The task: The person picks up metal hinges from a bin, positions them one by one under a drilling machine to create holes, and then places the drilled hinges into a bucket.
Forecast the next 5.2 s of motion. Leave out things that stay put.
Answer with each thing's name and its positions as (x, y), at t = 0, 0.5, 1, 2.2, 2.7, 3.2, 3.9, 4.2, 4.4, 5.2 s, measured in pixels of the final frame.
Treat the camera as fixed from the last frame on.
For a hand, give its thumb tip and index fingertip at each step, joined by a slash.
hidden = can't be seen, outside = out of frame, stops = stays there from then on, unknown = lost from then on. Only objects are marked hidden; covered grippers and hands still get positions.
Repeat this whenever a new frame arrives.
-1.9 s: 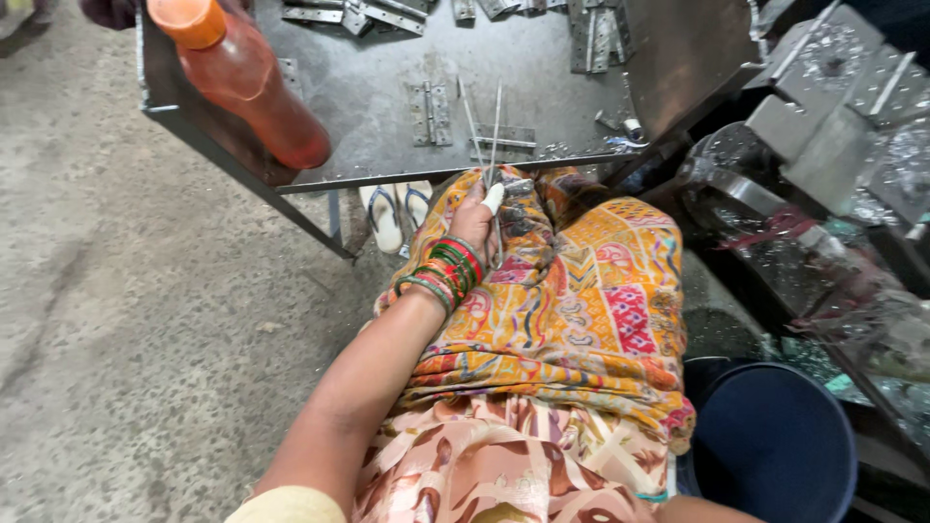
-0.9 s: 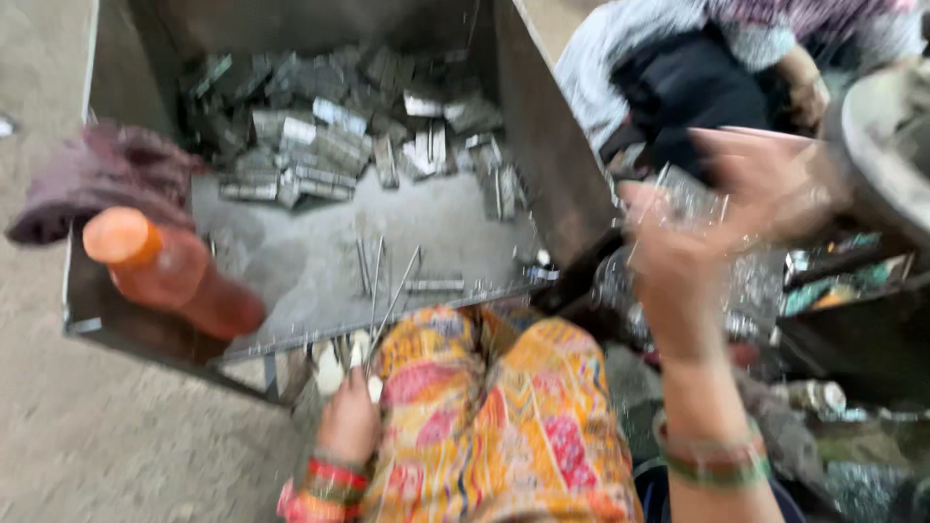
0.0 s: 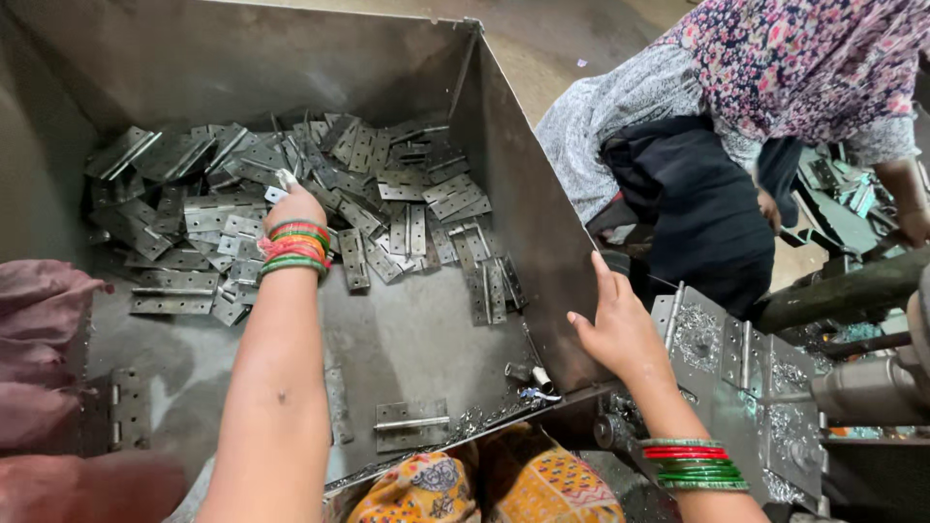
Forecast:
thin metal tongs: (288, 167) (282, 248) (351, 390) (210, 400) (532, 215) (594, 204) stops
pile of metal hinges: (291, 203) (278, 221) (295, 292) (302, 309) (332, 297) stops
steel hinge: hidden hidden hidden hidden hidden hidden (371, 357) (327, 390) (329, 426) (422, 477)
left hand: (300, 202)/(288, 195) (280, 301)/(272, 284) (330, 463)/(324, 416) (230, 466)/(213, 426) (521, 271)/(508, 234) (472, 210)/(486, 209) (387, 393)/(381, 369) (304, 421)/(302, 393) (296, 457)/(300, 432) (407, 498)/(400, 451)
right hand: (572, 318)/(599, 252) (570, 313)/(603, 244) (572, 317)/(605, 250) (571, 317)/(605, 250) (581, 317)/(612, 260) (575, 316)/(593, 286) (568, 324)/(582, 300) (564, 319)/(579, 295) (566, 316)/(579, 294) (805, 512)/(841, 477)

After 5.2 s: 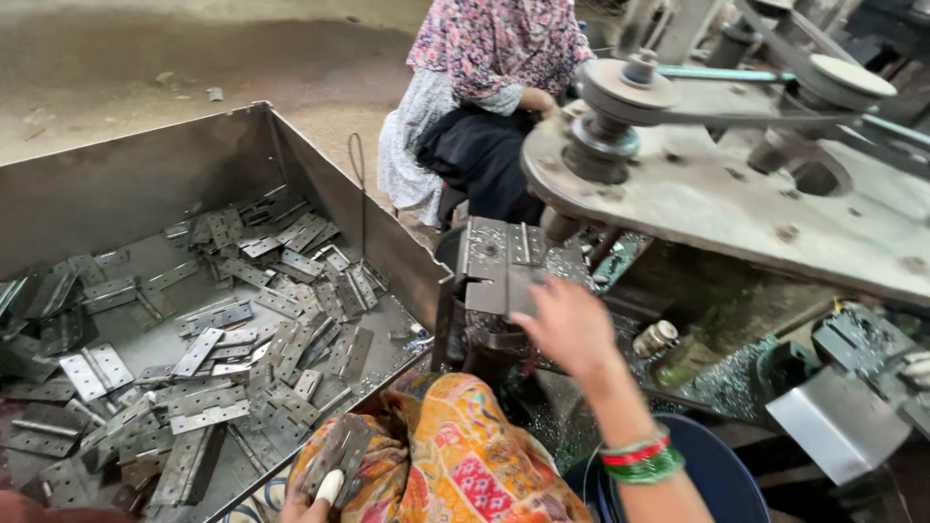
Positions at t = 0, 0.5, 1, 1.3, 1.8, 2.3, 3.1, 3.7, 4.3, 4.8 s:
steel hinge: (525, 244) (525, 244) (525, 244) (525, 244) (525, 244) (507, 238) (508, 235) hidden hidden hidden
steel hinge: (337, 453) (481, 300) (508, 297) (507, 292) (503, 290) (501, 283) (504, 276) (507, 263) (506, 252) (522, 321)
drill press lever handle: hidden (541, 401) (542, 395) (541, 394) (538, 394) (538, 424) (538, 406) (539, 413) (540, 433) (546, 410)
left hand: (327, 472)/(313, 443) (472, 336)/(477, 314) (505, 323)/(498, 316) (503, 320)/(495, 314) (498, 315)/(493, 309) (498, 313)/(494, 306) (498, 307)/(495, 307) (500, 294)/(497, 296) (501, 286)/(499, 286) (512, 346)/(511, 331)
right hand: (516, 319)/(529, 291) (540, 428)/(565, 412) (535, 419)/(561, 407) (532, 416)/(560, 410) (531, 420)/(559, 412) (528, 441)/(554, 437) (534, 433)/(561, 425) (533, 440)/(558, 439) (530, 448)/(548, 447) (539, 429)/(565, 422)

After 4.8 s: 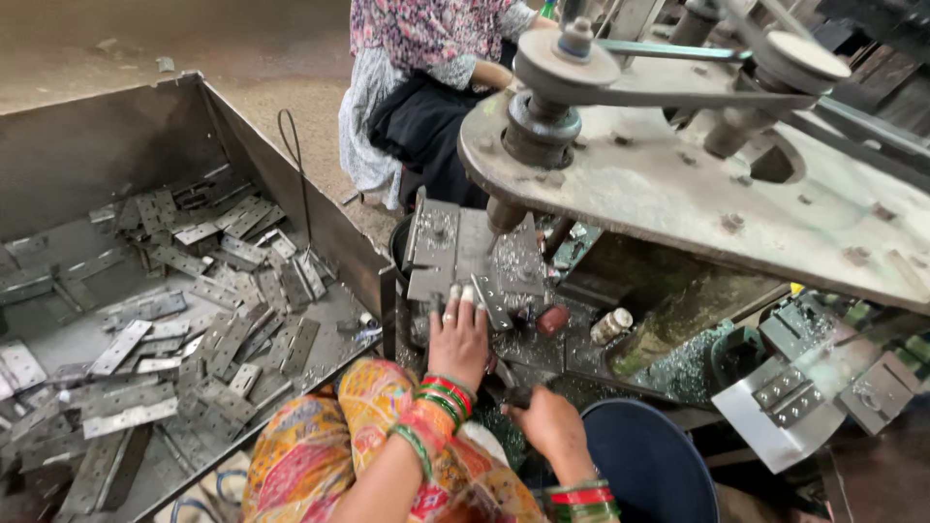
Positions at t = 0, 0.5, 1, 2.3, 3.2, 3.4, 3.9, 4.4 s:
steel hinge: (488, 301) (474, 268) (477, 278) (477, 270) (481, 263) (482, 254) (483, 247) (481, 238)
left hand: (478, 326)/(477, 310) (488, 290)/(489, 276) (478, 309)/(470, 292) (479, 293)/(474, 286) (478, 291)/(475, 287) (479, 281)/(476, 277) stops

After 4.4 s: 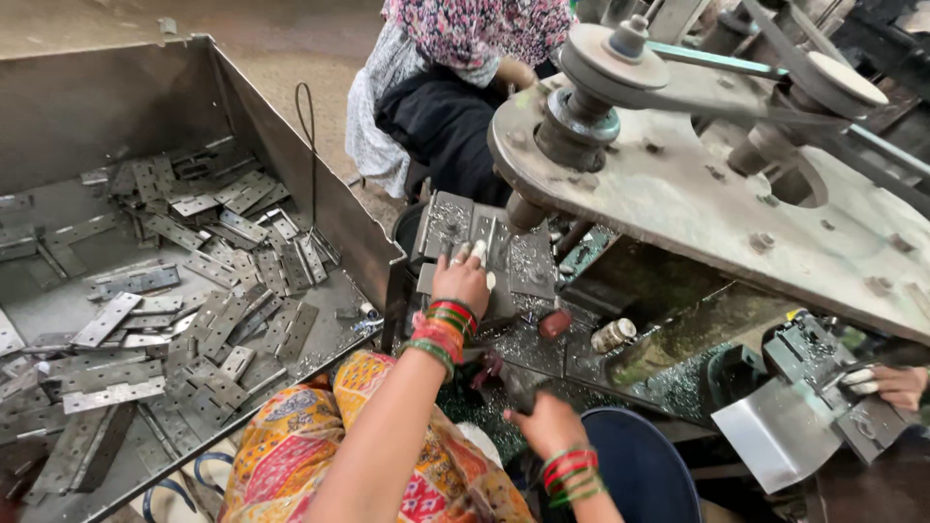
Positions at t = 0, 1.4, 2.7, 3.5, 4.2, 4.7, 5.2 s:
steel hinge: hidden (221, 363) (350, 288) (454, 293) (488, 304) (466, 287) (486, 282)
left hand: (481, 281)/(479, 273) (259, 376)/(233, 361) (357, 319)/(364, 300) (455, 303)/(453, 279) (473, 333)/(471, 308) (451, 309)/(447, 296) (483, 317)/(478, 298)

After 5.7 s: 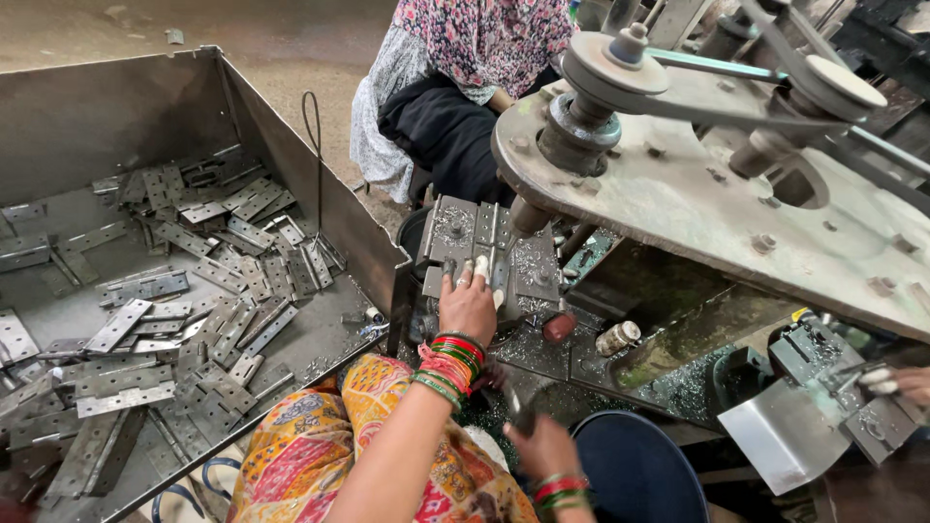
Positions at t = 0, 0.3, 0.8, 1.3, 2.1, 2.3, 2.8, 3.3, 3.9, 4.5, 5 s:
steel hinge: (491, 272) (488, 272) (487, 263) (486, 251) (495, 313) (504, 323) (475, 288) (482, 277) (486, 274) (489, 258) (487, 249)
drill press lever handle: (517, 410) (518, 408) (515, 414) (512, 412) (514, 396) (515, 398) (512, 397) (514, 399) (518, 389) (514, 407) (515, 407)
left hand: (489, 299)/(484, 295) (487, 300)/(482, 295) (479, 294)/(479, 286) (475, 285)/(476, 282) (482, 345)/(482, 324) (490, 340)/(493, 325) (465, 312)/(464, 285) (482, 308)/(473, 294) (489, 313)/(477, 302) (483, 289)/(480, 287) (478, 284)/(477, 280)

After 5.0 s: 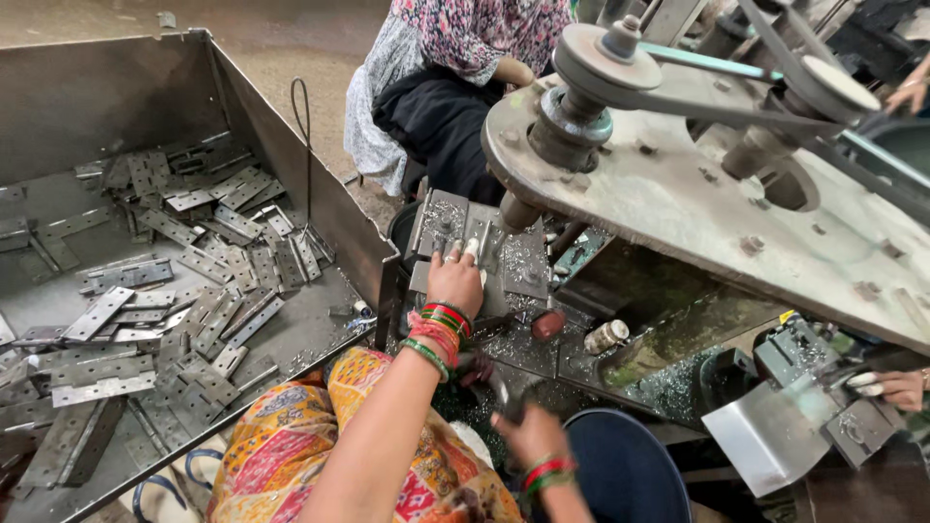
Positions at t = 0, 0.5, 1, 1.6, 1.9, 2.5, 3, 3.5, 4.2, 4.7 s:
steel hinge: hidden hidden hidden (190, 339) (200, 371) (393, 237) (399, 239) (460, 294) (483, 267) (482, 264)
left hand: (471, 279)/(471, 275) (477, 271)/(477, 270) (361, 355)/(353, 331) (199, 378)/(192, 348) (197, 386)/(214, 372) (386, 284)/(395, 268) (397, 291)/(405, 273) (451, 321)/(467, 300) (478, 298)/(473, 282) (477, 298)/(473, 285)
right hand: (493, 419)/(517, 422) (496, 416)/(530, 410) (502, 410)/(531, 415) (505, 403)/(532, 418) (502, 409)/(526, 410) (503, 413)/(528, 417) (503, 413)/(528, 415) (502, 412)/(530, 417) (498, 406)/(529, 409) (490, 426)/(519, 424)

